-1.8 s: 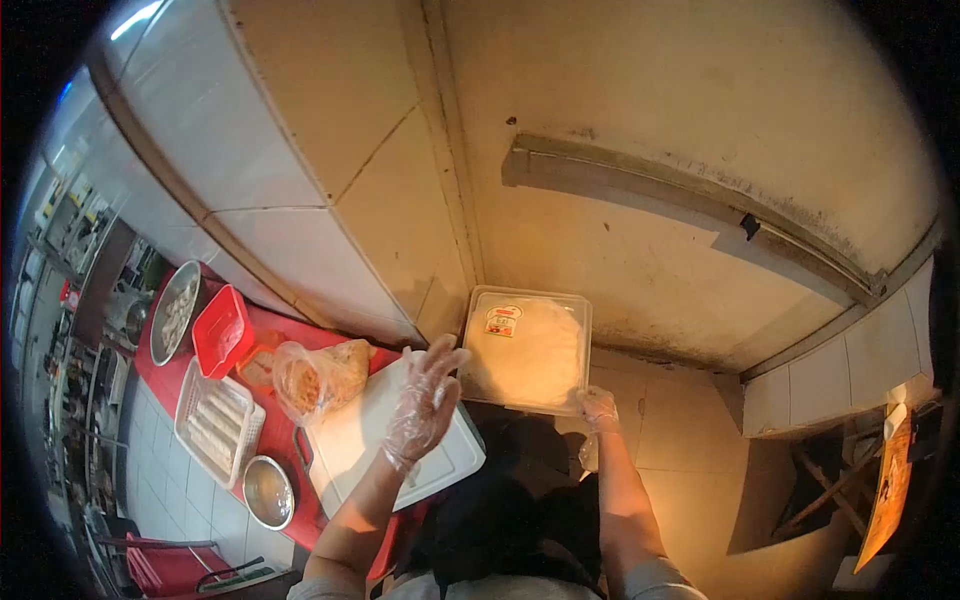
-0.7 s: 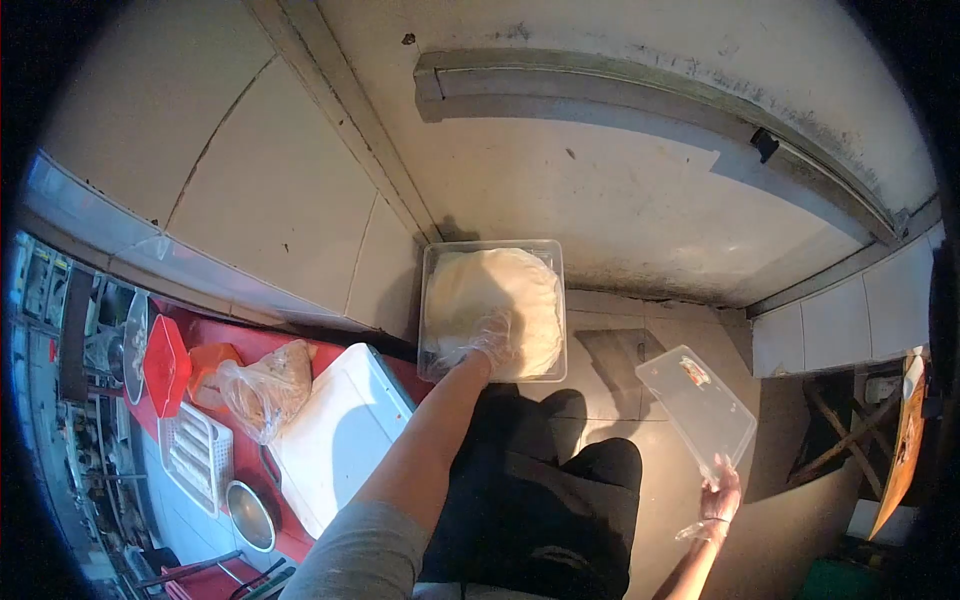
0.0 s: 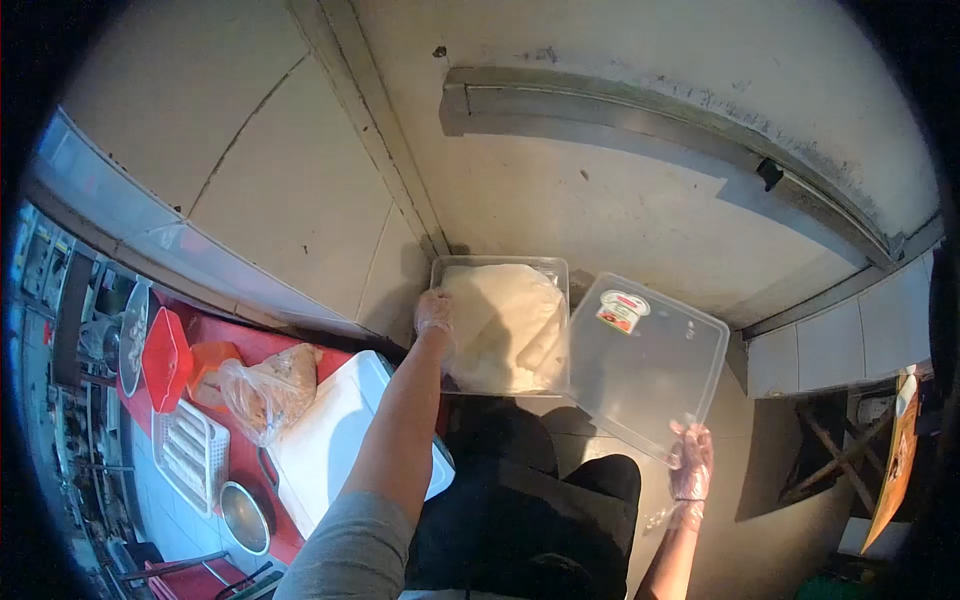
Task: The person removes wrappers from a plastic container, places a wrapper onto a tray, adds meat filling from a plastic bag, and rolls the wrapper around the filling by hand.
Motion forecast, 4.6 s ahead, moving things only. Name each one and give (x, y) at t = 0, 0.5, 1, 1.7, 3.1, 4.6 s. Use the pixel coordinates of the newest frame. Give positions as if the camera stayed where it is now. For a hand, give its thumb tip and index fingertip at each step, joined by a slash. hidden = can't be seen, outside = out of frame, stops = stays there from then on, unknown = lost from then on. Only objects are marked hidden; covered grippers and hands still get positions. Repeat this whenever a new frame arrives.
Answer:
clear plastic lid with label: (648, 367) (611, 356) (551, 338) (543, 335) stops
thin round white wrapper: (495, 322) (468, 287) (551, 344) (543, 335) (567, 336) (487, 302)
left hand: (447, 301)/(444, 302) (437, 248)/(438, 251) (558, 325)/(566, 319) (562, 387)/(567, 366) (572, 376)/(578, 355) (428, 221)/(422, 227)
right hand: (692, 432)/(693, 425) (652, 410)/(657, 397) (609, 381)/(609, 381) (594, 378)/(598, 372) (590, 377)/(597, 362) (610, 376)/(627, 359)

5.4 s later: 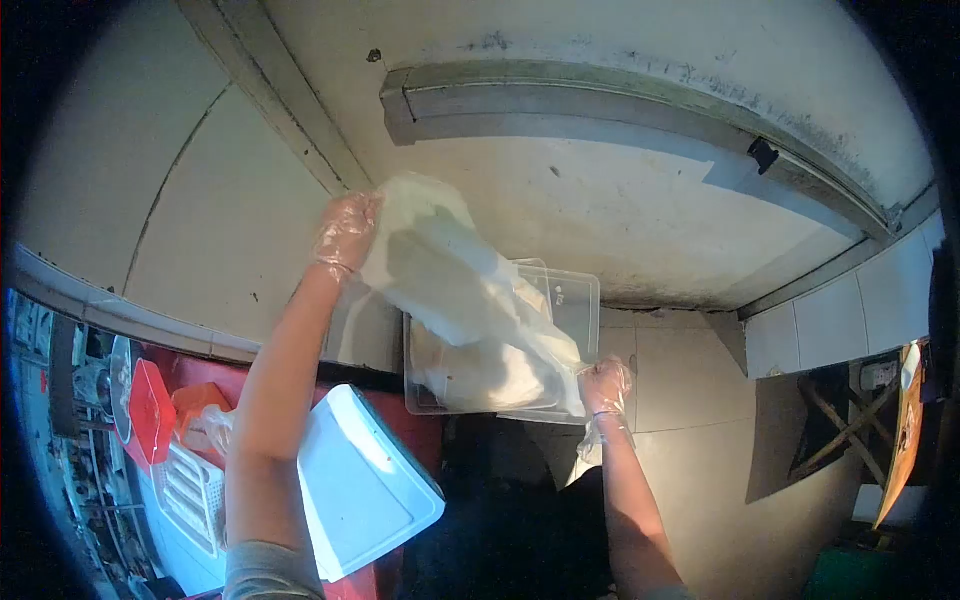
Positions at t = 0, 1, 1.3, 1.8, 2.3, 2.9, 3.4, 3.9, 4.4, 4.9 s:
clear plastic lid with label: (528, 343) (628, 340) (514, 330) (486, 336) (490, 327) stops
thin round white wrapper: (458, 280) (638, 370) (529, 341) (502, 350) (313, 460) (306, 501) (278, 492) (332, 502) stops
left hand: (378, 200)/(370, 207) (513, 328)/(538, 333) (441, 327)/(444, 322) (497, 354)/(472, 293) (263, 467)/(312, 438) (287, 528)/(288, 497) (246, 528)/(251, 500) (294, 534)/(283, 513) (282, 504)/(264, 492) (272, 439)/(273, 428)
right hand: (589, 373)/(592, 373) (709, 409)/(718, 386) (595, 368)/(597, 345) (511, 343)/(522, 344) (335, 453)/(341, 423) (362, 499)/(372, 485) (336, 476)/(333, 466) (383, 476)/(374, 435) (350, 512)/(326, 488) (357, 516)/(333, 493)

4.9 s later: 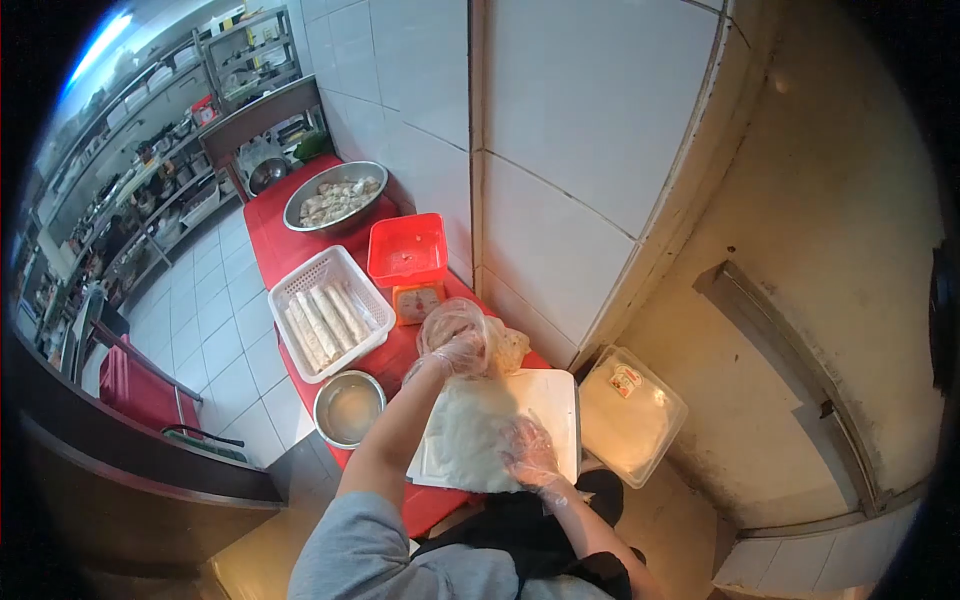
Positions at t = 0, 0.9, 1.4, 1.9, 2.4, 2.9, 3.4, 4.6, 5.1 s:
portion of minced meat filling: hidden (462, 347) (452, 344) (420, 262) (415, 251) stops
left hand: (484, 360)/(490, 354) (472, 336)/(474, 328) (465, 339)/(468, 321) (421, 284)/(429, 266) (416, 242)/(417, 226) (474, 334)/(482, 324) (479, 342)/(475, 342) (407, 235)/(407, 239) (419, 258)/(418, 258)

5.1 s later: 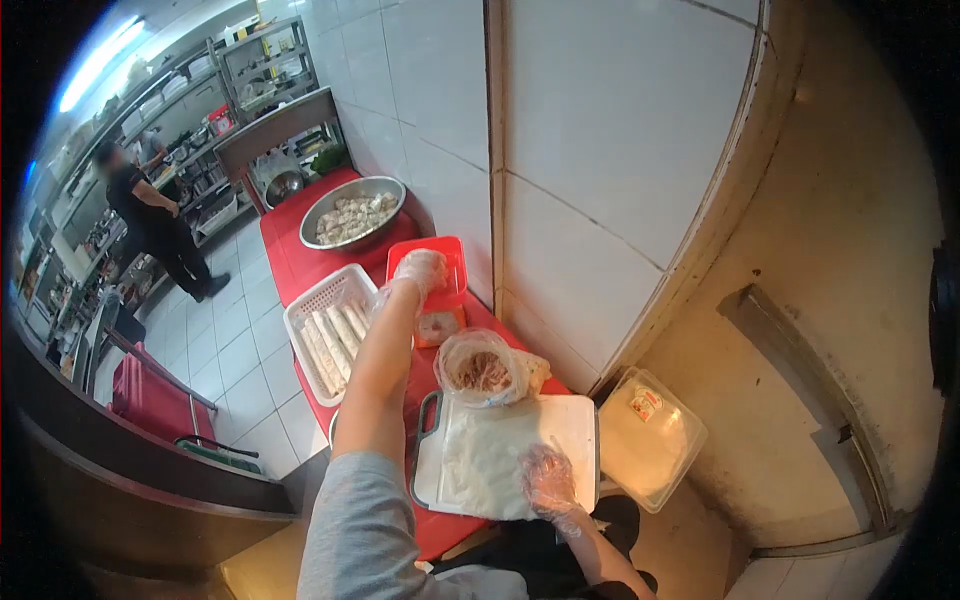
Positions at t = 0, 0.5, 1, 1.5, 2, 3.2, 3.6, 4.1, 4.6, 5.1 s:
portion of minced meat filling: (434, 274) (503, 386) (511, 466) (509, 469) (505, 473) (482, 473) (478, 476) (469, 478) (477, 478) (488, 479)
left hand: (438, 279)/(437, 280) (504, 411)/(517, 394) (509, 479)/(514, 453) (509, 482)/(515, 472) (499, 488)/(511, 466) (471, 483)/(481, 467) (475, 481)/(479, 468) (462, 488)/(468, 472) (474, 481)/(478, 466) (486, 481)/(489, 470)
right hand: (522, 479)/(522, 457) (543, 456)/(541, 443) (524, 480)/(516, 455) (519, 480)/(522, 470) (513, 484)/(511, 467) (495, 482)/(498, 475) (488, 476)/(498, 468) (478, 483)/(487, 470) (487, 484)/(491, 475) (499, 491)/(499, 471)

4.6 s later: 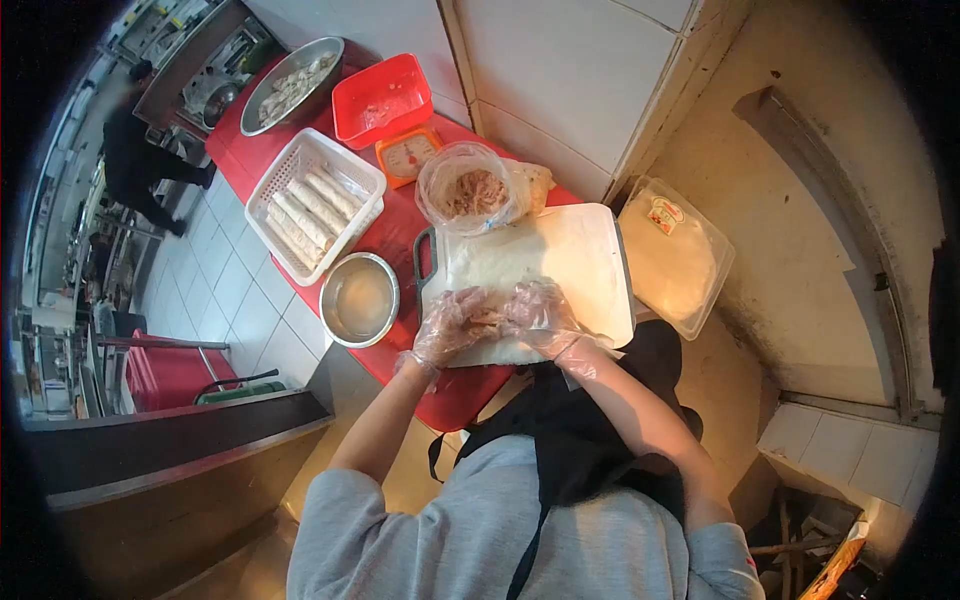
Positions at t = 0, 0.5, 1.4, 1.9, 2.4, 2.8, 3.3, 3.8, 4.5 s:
portion of minced meat filling: (494, 319) (506, 318) (531, 312) (545, 317) (550, 315) (553, 315) (555, 315) (522, 312) (518, 316)
left hand: (490, 323)/(491, 304) (504, 321)/(505, 306) (521, 329)/(528, 304) (538, 325)/(549, 310) (550, 320)/(560, 309) (557, 321)/(565, 315) (552, 326)/(557, 300) (505, 333)/(508, 290) (472, 328)/(468, 299)
right hand: (506, 324)/(509, 312) (521, 329)/(516, 306) (551, 326)/(557, 305) (551, 325)/(553, 304) (565, 327)/(567, 305) (579, 327)/(573, 302) (584, 334)/(585, 284) (516, 323)/(520, 310) (504, 323)/(512, 310)

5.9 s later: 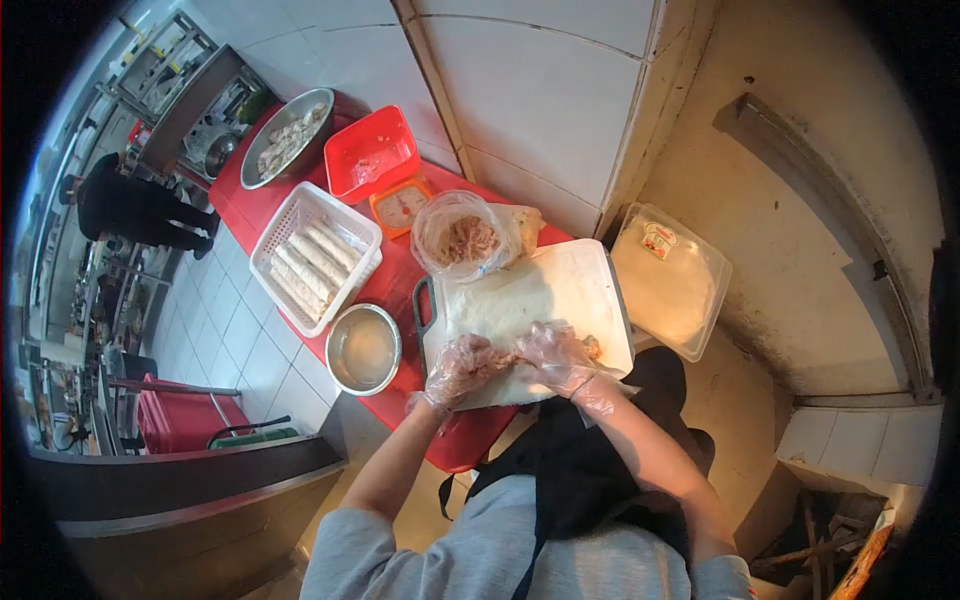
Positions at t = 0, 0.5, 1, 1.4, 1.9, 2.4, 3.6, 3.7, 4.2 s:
portion of minced meat filling: (518, 355) (529, 355) (544, 355) (553, 354) (557, 350) (549, 353) (529, 356) stops
left hand: (504, 369)/(504, 354) (517, 368)/(512, 351) (538, 365)/(534, 353) (552, 366)/(553, 353) (575, 367)/(583, 333) (535, 365)/(533, 331) (474, 371)/(474, 350) (476, 372)/(475, 348) (494, 370)/(490, 347)
right hand: (525, 358)/(526, 349) (548, 365)/(546, 347) (565, 363)/(567, 349) (568, 363)/(570, 346) (592, 362)/(594, 342) (599, 367)/(597, 328) stops

